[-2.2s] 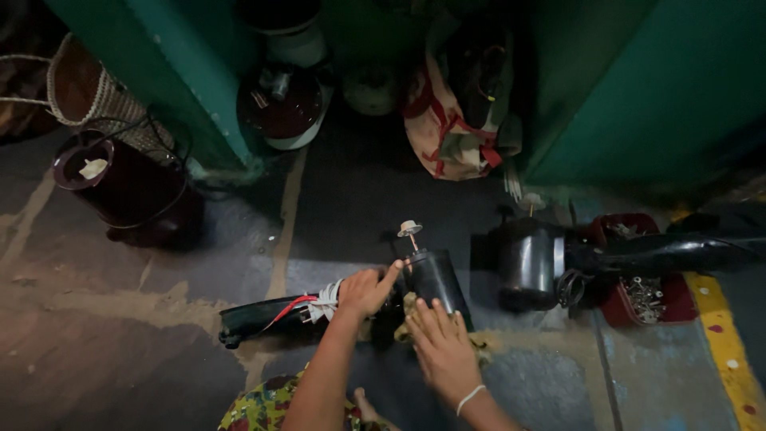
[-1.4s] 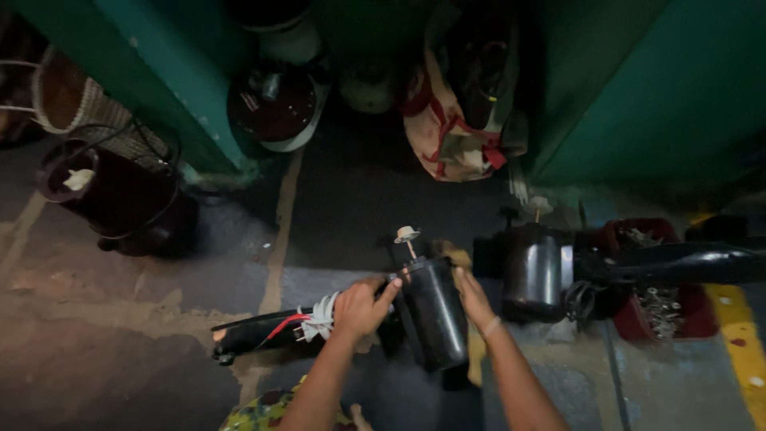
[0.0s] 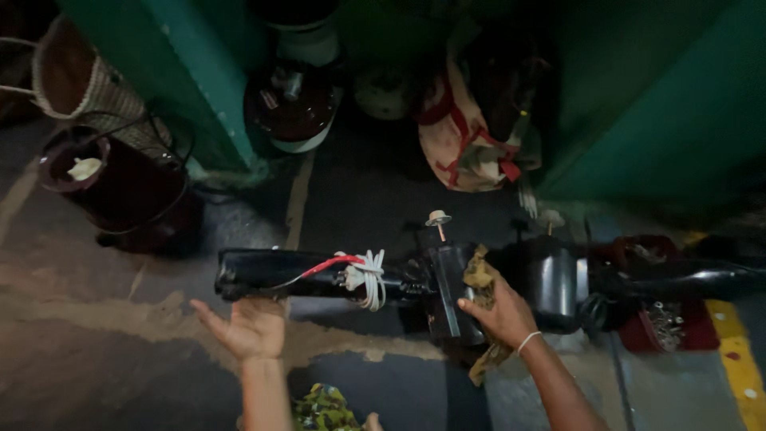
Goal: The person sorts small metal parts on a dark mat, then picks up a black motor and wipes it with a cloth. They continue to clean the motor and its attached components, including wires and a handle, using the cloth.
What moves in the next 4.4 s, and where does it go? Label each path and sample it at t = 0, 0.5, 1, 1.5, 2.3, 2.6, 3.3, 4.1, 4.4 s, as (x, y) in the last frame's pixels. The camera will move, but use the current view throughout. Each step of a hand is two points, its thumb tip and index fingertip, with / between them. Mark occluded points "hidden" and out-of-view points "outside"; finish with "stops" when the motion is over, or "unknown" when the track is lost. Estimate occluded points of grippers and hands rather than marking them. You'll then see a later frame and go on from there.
black fan motor with stem and coiled white cord: (371, 278) (375, 293) (391, 307) (392, 266) (407, 257) (407, 259) (384, 272) (378, 267) (392, 268)
yellow-brown cloth: (486, 305) (440, 293) (466, 318) (467, 271) (270, 307) (373, 281) (368, 279) (380, 227) (379, 276)
left hand: (197, 302)/(239, 269) (216, 307)/(254, 276) (232, 308)/(269, 279) (237, 285)/(276, 264) (261, 294)/(279, 285) (256, 287)/(275, 279) (255, 294)/(271, 287) (256, 285)/(274, 277) (259, 288)/(274, 275)
right hand: (464, 295)/(486, 263) (411, 285)/(419, 268) (424, 330)/(450, 301) (434, 282)/(452, 258) (279, 324)/(276, 291) (396, 274)/(387, 255) (380, 259)/(378, 249) (383, 189)/(390, 185) (298, 270)/(305, 260)

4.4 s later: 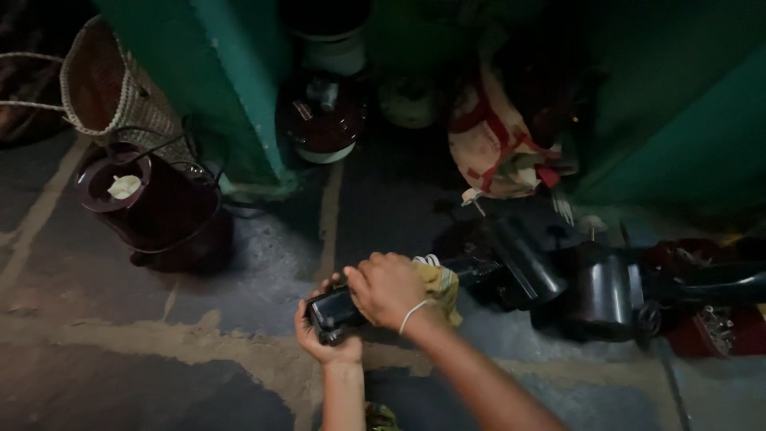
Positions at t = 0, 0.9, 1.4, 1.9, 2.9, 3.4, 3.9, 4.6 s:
yellow-brown cloth: (433, 290) (356, 286) (393, 302) (355, 312) (375, 279) (390, 321) (439, 281) (510, 275)
right hand: (349, 286)/(354, 275) (350, 327)/(350, 293) (399, 276)/(401, 258) (360, 325)/(362, 302) (376, 291)/(387, 273) (397, 339)/(383, 329) (439, 289)/(457, 257) (525, 260)/(528, 242)

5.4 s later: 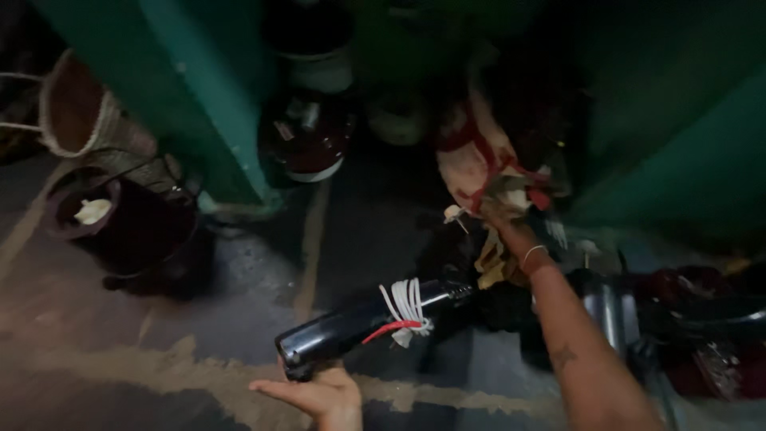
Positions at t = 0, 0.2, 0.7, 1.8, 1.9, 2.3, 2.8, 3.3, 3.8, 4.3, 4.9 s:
black fan motor with stem and coiled white cord: (407, 309) (405, 310) (417, 310) (413, 347) (414, 349) (415, 350) (419, 357) (413, 357) stops
yellow-brown cloth: (500, 244) (494, 236) (493, 236) outside outside (526, 375) (545, 321) (535, 355) (515, 296) (489, 281) (584, 401)
left hand: (263, 381)/(290, 339) (289, 340)/(304, 331) (295, 327)/(304, 315) (257, 361)/(291, 320) (258, 361)/(289, 320) (353, 337)/(304, 335) (525, 337)/(489, 303) (511, 329)/(478, 298) (505, 324)/(474, 292) stops
right hand: (494, 207)/(498, 208) (480, 205)/(488, 205) (472, 220)/(481, 204) outside outside (496, 415)/(502, 353) (496, 313)/(493, 292) (534, 372)/(534, 339) (505, 306)/(499, 284) (492, 280)/(487, 277) (604, 371)/(598, 342)

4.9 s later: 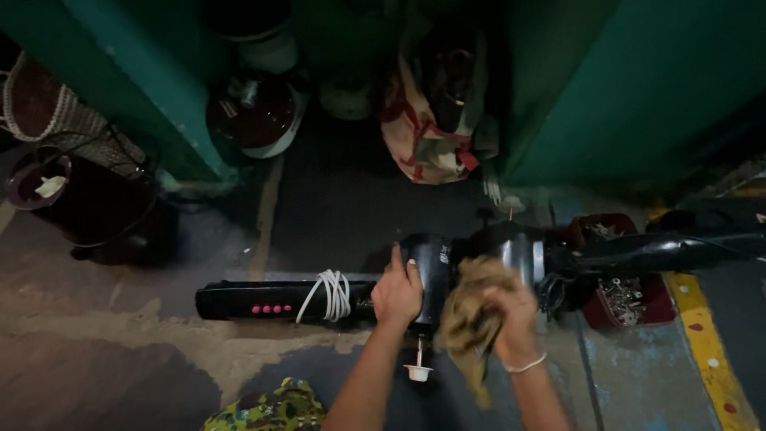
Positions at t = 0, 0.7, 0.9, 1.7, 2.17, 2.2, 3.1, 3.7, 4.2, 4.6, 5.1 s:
yellow-brown cloth: (472, 318) (434, 277) (430, 243) (417, 275) (416, 236) (416, 237) (399, 232) (463, 264) (443, 283) (436, 261) (473, 267)
left hand: (412, 262)/(393, 243) (412, 262)/(396, 242) (414, 263)/(396, 243) (386, 257)/(372, 244) (389, 257)/(373, 245) (389, 257)/(372, 244) (425, 259)/(383, 237) (428, 258)/(395, 237) (424, 258)/(406, 237) (421, 254)/(407, 234) (417, 257)/(406, 237)
right hand: (487, 292)/(486, 269) (426, 283)/(431, 256) (422, 249)/(425, 227) (414, 306)/(399, 284) (406, 261)/(395, 243) (406, 269)/(395, 249) (406, 227)/(407, 232) (457, 275)/(455, 269) (433, 299)/(439, 267) (426, 274)/(430, 246) (473, 274)/(474, 246)

